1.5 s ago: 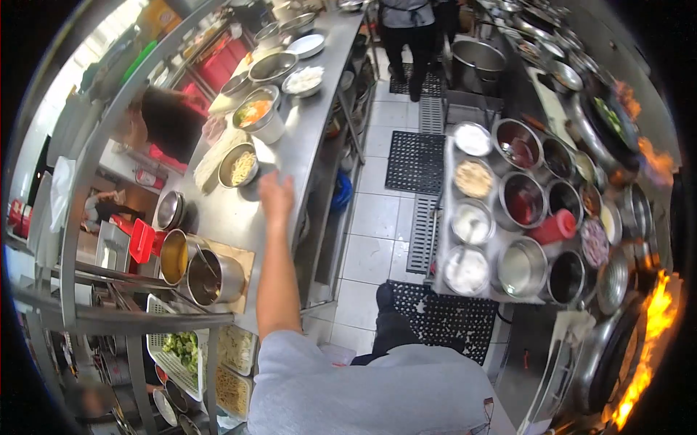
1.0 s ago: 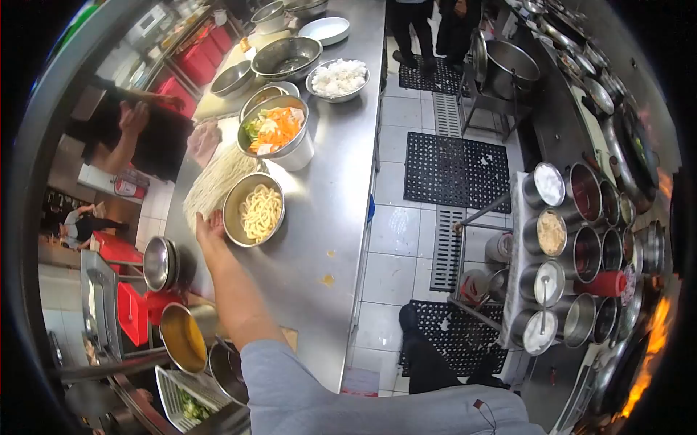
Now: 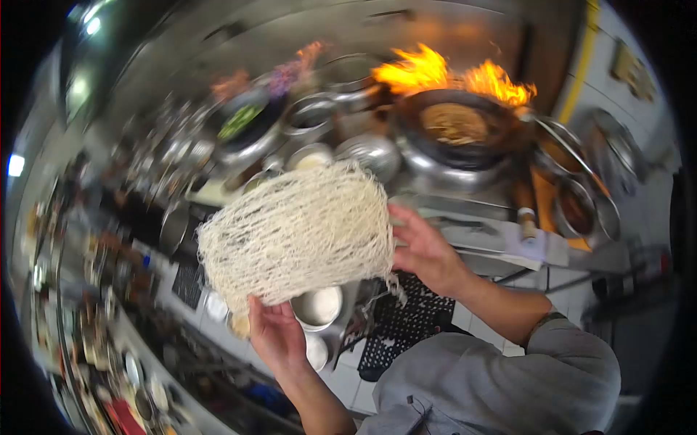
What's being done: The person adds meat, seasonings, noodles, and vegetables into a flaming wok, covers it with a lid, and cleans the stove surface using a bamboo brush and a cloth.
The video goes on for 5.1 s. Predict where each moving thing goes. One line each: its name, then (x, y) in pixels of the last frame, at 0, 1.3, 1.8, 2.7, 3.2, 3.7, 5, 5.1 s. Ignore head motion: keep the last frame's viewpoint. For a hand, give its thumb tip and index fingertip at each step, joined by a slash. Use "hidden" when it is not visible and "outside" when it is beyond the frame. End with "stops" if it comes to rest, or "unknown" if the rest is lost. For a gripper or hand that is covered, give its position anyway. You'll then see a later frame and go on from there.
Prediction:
block of white rice vermicelli: (296, 234) (354, 55) (348, 67) (361, 56) (373, 89) (443, 66) (474, 117) (472, 118)
long-handled steel ladle: (566, 152) (566, 152) (566, 152) (566, 152) (566, 152) (566, 152) (498, 123) (499, 126)
left hand: (250, 298)/(253, 280) (349, 64)/(347, 61) (353, 83)/(353, 82) (348, 50)/(335, 43) (359, 91)/(349, 88) (412, 80)/(413, 67) (456, 135)/(461, 129) (454, 134)/(459, 127)
right hand: (393, 257)/(386, 206) (493, 69)/(486, 43) (615, 225)/(620, 223) (612, 227)/(612, 223) (607, 224)/(606, 222) (590, 217)/(589, 212) (542, 140)/(531, 123) (539, 142)/(528, 126)

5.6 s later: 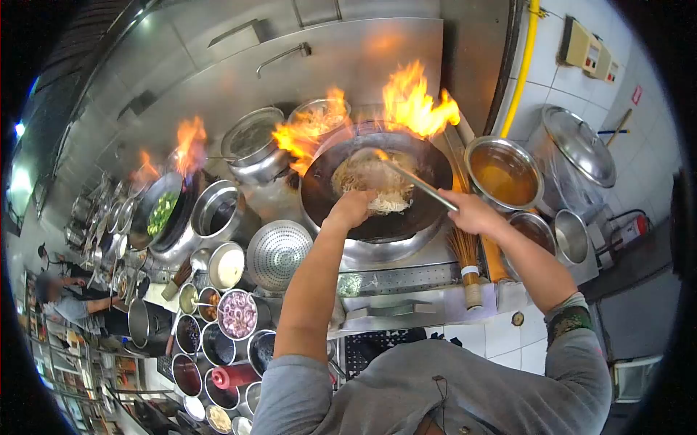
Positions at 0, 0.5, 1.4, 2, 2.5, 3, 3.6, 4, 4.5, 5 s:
long-handled steel ladle: (416, 182) (429, 195) (409, 180) (447, 169) (446, 192) (446, 170) (431, 171) (426, 173) (465, 180) (426, 175)
left hand: (369, 211)/(375, 197) (378, 216)/(387, 205) (375, 208)/(380, 202) (381, 205)/(386, 202) (385, 201)/(389, 200) (363, 214)/(368, 210) (361, 203)/(359, 205) (365, 204)/(363, 206) (352, 183)/(351, 184) (401, 209)/(396, 208)
right hand: (452, 213)/(443, 189) (487, 228)/(470, 204) (454, 202)/(437, 183) (496, 200)/(482, 178) (498, 228)/(481, 202) (492, 196)/(473, 175) (480, 206)/(467, 181) (469, 206)/(456, 183) (517, 222)/(501, 194) (496, 212)/(472, 190)

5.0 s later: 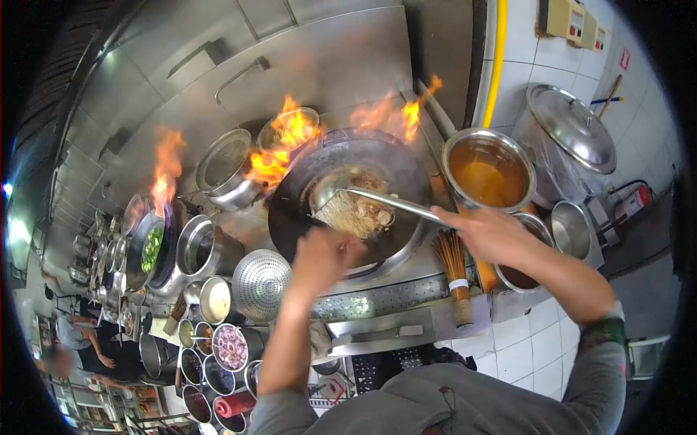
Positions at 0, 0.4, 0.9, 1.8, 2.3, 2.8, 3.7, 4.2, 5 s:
long-handled steel ladle: (387, 201) (391, 190) (395, 188) (496, 166) stops
steel noodle bowl: hidden hidden hidden outside outside outside outside (350, 200) (328, 188)
thick yellow noodles: hidden hidden hidden outside outside outside outside (352, 194) (342, 210)
left hand: (358, 247)/(355, 244) (393, 269)/(383, 272) (395, 260)/(387, 264) outside outside outside outside outside outside
right hand: (473, 234)/(444, 211) (465, 212)/(432, 194) (458, 208)/(431, 189) (505, 181)/(493, 165) outside outside outside (376, 188)/(377, 169) (347, 156)/(346, 149)

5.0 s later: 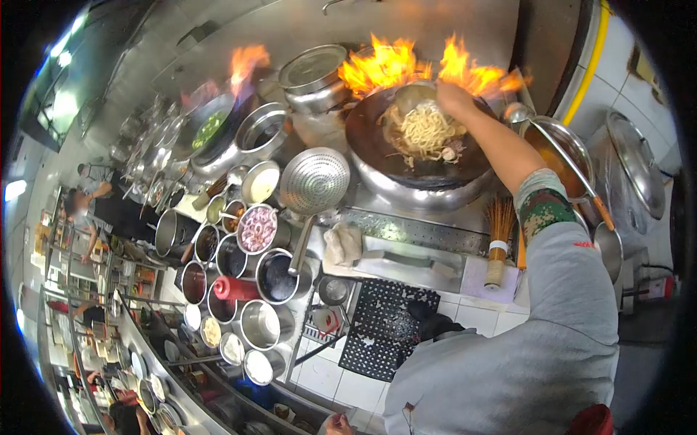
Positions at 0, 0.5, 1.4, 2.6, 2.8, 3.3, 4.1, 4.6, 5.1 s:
steel noodle bowl: (416, 107) (403, 63) outside outside outside hidden hidden hidden hidden
steel vegetable bowl: outside outside outside (186, 409) (210, 340) (440, 100) (420, 81) (411, 81) (441, 93)
chopped carrots and mixed vegetables: outside outside outside (192, 405) (218, 328) (439, 98) (440, 135) stops
left hand: (341, 416)/(340, 418) outside outside outside outside (354, 316)/(347, 304) (459, 180)/(447, 178) (458, 184)/(446, 179) (449, 199)/(430, 172)
right hand: (440, 88)/(440, 84) (430, 78)/(431, 80) outside (201, 412)/(199, 410) (239, 354)/(233, 346) (463, 105)/(465, 87) (441, 84)/(423, 68) (432, 87)/(418, 71) (451, 68)/(449, 61)

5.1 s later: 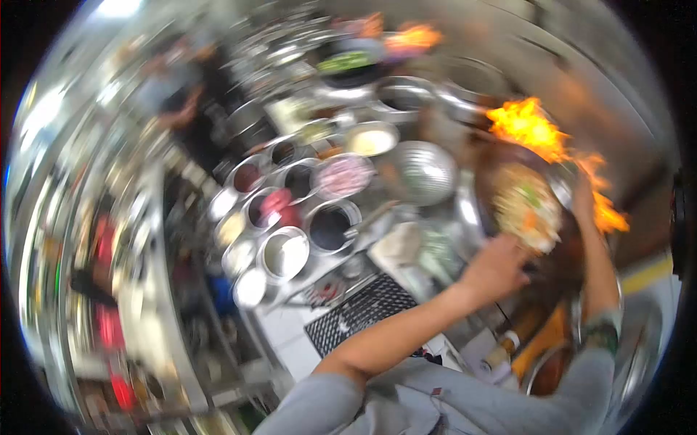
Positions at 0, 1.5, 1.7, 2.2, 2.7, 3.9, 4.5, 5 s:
steel wok lid with handle: (641, 363) (641, 363) (641, 363) (641, 357) hidden (525, 204) stops
left hand: (523, 280)/(526, 250) (204, 326)/(206, 323) (328, 337)/(329, 325) (543, 278)/(542, 265) (538, 273)/(533, 265) (429, 336)/(430, 317) (436, 307)/(438, 309) (433, 304)/(435, 303)
right hand: (584, 173)/(586, 166) (394, 379)/(411, 359) (573, 372)/(583, 357) unknown

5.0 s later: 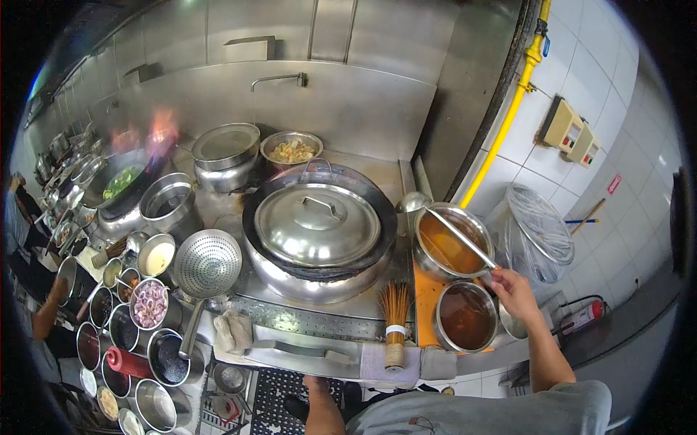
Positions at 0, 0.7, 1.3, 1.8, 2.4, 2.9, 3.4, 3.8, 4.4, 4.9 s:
long-handled steel ladle: (455, 233) (457, 233) (460, 235) (440, 208) (260, 139) (247, 153) (249, 148) (242, 149) (268, 182) (242, 155)
left hand: (309, 359)/(312, 356) (309, 359)/(312, 357) (311, 365)/(315, 365) outside outside outside outside (166, 289)/(160, 283) (158, 263)/(157, 264) (166, 253)/(165, 254)
right hand: (495, 284)/(495, 275) (497, 288)/(497, 277) (506, 287)/(514, 266) (470, 277)/(472, 278) (253, 170)/(255, 167) (233, 152)/(236, 154) (237, 171)/(238, 172) (226, 142)/(229, 142) (242, 193)/(244, 191) (222, 168)/(221, 169)

